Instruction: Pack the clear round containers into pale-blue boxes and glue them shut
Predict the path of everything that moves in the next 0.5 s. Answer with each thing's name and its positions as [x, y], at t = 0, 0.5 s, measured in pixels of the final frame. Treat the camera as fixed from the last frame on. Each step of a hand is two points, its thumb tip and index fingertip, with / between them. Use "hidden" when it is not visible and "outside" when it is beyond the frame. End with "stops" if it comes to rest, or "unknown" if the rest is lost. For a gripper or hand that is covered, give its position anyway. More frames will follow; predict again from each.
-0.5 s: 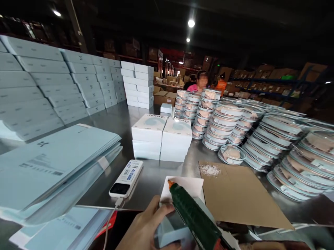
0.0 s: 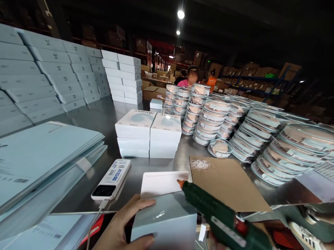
left hand: [147, 233]/[152, 202] [148, 243]/[153, 210]

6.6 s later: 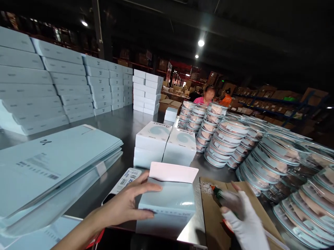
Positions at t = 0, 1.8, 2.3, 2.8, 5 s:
pale-blue carton: [168, 194] [156, 125] stops
pale-blue carton: [50, 161] [45, 161] [44, 162] [150, 201] [172, 237]
green hot glue gun: [225, 200] [225, 200] [225, 200] [225, 200] [236, 246]
left hand: [151, 215]/[160, 191] [58, 131]/[35, 133] [51, 123]/[20, 129] [107, 201]/[96, 193] outside/[159, 227]
right hand: [222, 208]/[227, 186] [165, 152]/[166, 138] [181, 189]/[178, 178] [188, 213]/[198, 192] outside/[217, 244]

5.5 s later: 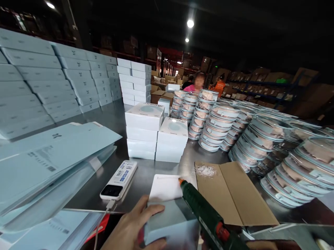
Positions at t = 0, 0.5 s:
pale-blue carton: [170, 214] [167, 222]
left hand: [159, 240]/[164, 208] [144, 247]/[151, 212]

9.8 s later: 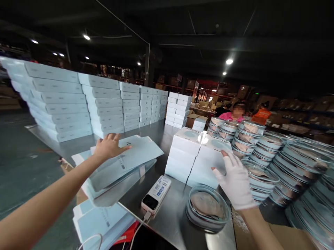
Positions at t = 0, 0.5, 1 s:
pale-blue carton: [124, 158] [140, 179] [175, 226]
right hand: [213, 165]/[220, 152] [238, 210]/[242, 199] outside/[226, 237]

